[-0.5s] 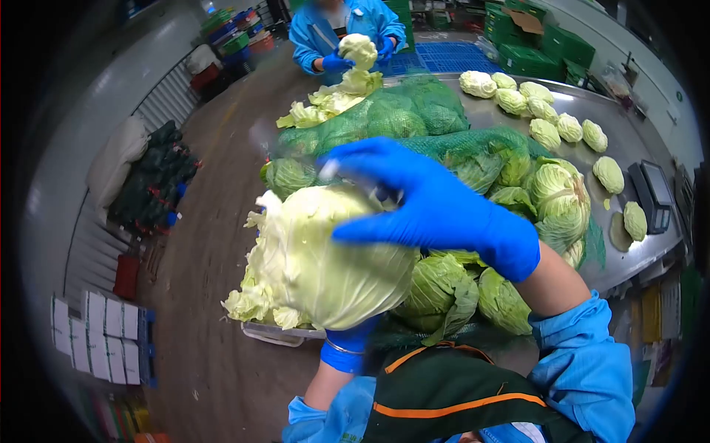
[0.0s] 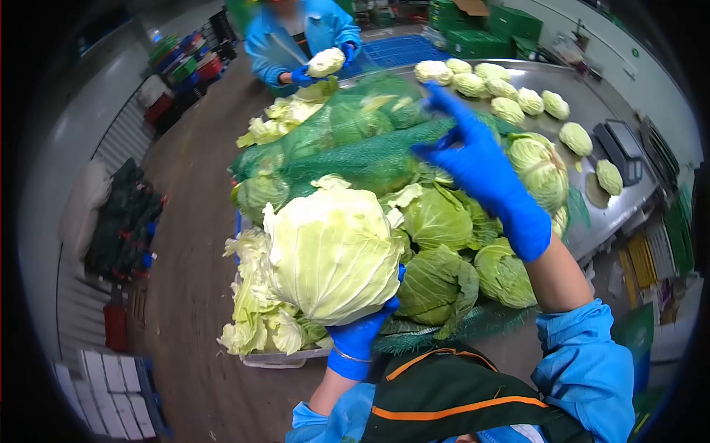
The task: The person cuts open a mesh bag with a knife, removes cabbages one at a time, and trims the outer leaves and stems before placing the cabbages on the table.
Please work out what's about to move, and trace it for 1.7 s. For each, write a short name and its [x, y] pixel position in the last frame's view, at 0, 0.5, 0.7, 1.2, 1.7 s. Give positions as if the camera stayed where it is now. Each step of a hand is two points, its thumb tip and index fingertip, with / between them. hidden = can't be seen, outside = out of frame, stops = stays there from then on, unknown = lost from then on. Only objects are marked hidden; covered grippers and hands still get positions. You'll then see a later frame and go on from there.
pale trimmed cabbage: [332, 255] [420, 184] [562, 191] [582, 165] [582, 165]
knife with red handle: hidden [602, 190] [601, 233] [628, 201] [513, 272]
left hand: [342, 284]/[356, 258] [522, 217]/[502, 186] [619, 203]/[601, 161] [537, 202]/[525, 188] [388, 284]/[361, 261]
right hand: [411, 149]/[412, 108] [602, 177]/[582, 153] [627, 200]/[614, 186] [636, 183]/[625, 176] [496, 299]/[488, 290]

